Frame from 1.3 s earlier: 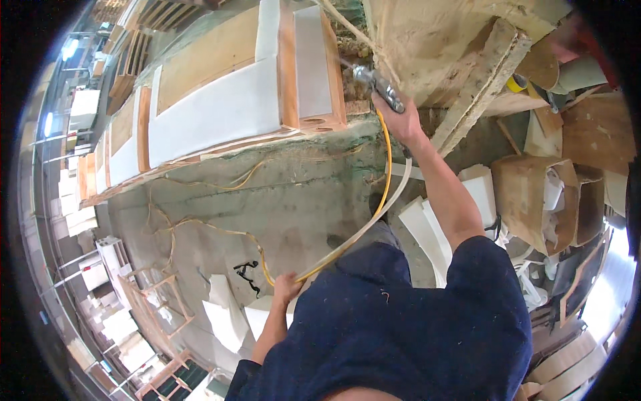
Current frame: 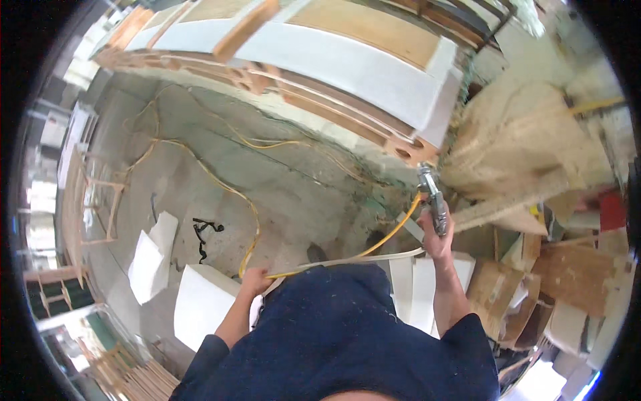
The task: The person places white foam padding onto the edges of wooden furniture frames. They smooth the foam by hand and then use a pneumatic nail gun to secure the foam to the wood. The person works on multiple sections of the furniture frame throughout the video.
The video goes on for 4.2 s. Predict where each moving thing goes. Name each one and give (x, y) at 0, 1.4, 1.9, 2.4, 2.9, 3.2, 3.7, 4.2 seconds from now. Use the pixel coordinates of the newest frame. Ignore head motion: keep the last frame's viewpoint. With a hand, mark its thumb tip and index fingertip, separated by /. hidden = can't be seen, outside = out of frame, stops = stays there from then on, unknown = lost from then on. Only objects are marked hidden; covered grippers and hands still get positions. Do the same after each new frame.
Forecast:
metal pneumatic spray gun: (434, 195) (213, 70) (250, 24) (243, 41) (213, 73) (216, 89) (204, 103) (183, 113)
yellow and clear hoses: (339, 262) (217, 180) (218, 149) (211, 166) (213, 176) (202, 167) (187, 158) (182, 153)
left hand: (275, 279)/(267, 278) (170, 194)/(165, 198) (171, 174)/(165, 182) (165, 178)/(159, 186) (163, 183)/(157, 189) (161, 169)/(156, 173) (156, 136)/(153, 136) (152, 138)/(150, 138)
right hand: (420, 214)/(423, 200) (206, 77)/(215, 78) (240, 28)/(248, 36) (233, 46)/(242, 52) (202, 83)/(212, 82) (206, 95)/(220, 90) (196, 104)/(202, 111) (176, 115)/(183, 118)

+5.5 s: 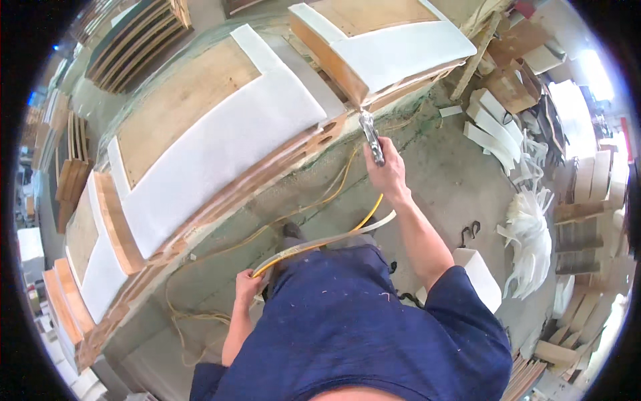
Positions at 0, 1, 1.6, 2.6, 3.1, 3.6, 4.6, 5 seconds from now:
metal pneumatic spray gun: (372, 138) (374, 161) (187, 270) (123, 228) (165, 285) (171, 291) (166, 334) (192, 325)
yellow and clear hoses: (320, 242) (309, 256) (274, 301) (235, 314) (256, 326) (234, 323) (203, 338) (209, 333)
left hand: (265, 274)/(259, 279) (256, 276)/(249, 281) (274, 353)/(279, 361) (239, 370)/(243, 377) (246, 372)/(249, 381) (220, 364)/(222, 372) (178, 356)/(176, 360) (174, 350)/(173, 355)
right hand: (367, 149)/(377, 142) (368, 170)/(377, 167) (197, 281)/(192, 268) (124, 242)/(138, 238) (167, 294)/(173, 286) (175, 306)/(175, 291) (166, 341)/(169, 334) (188, 330)/(195, 329)

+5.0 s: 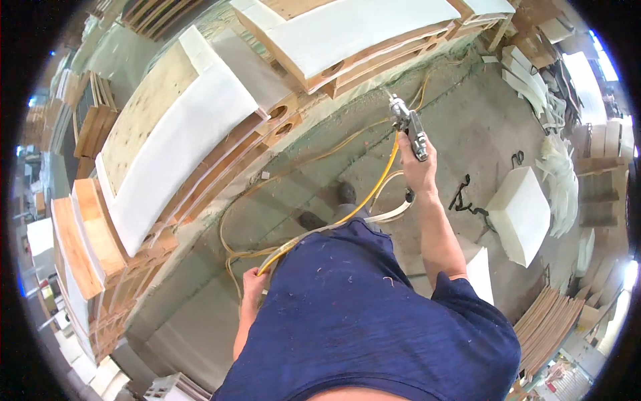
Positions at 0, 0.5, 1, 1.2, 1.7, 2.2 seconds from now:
metal pneumatic spray gun: (410, 125) (379, 152) (400, 144) (359, 145) (236, 76) (237, 88)
yellow and clear hoses: (329, 228) (320, 229) (314, 227) (299, 220) (275, 204) (273, 215)
left hand: (268, 269)/(264, 278) (265, 267)/(262, 272) (246, 252)/(240, 256) (243, 250)/(240, 252) (220, 246)/(220, 248) (218, 251)/(217, 253)
right hand: (398, 138)/(401, 141) (373, 166)/(379, 156) (387, 158)/(390, 158) (352, 159)/(361, 146) (233, 92)/(247, 81) (230, 100)/(248, 93)

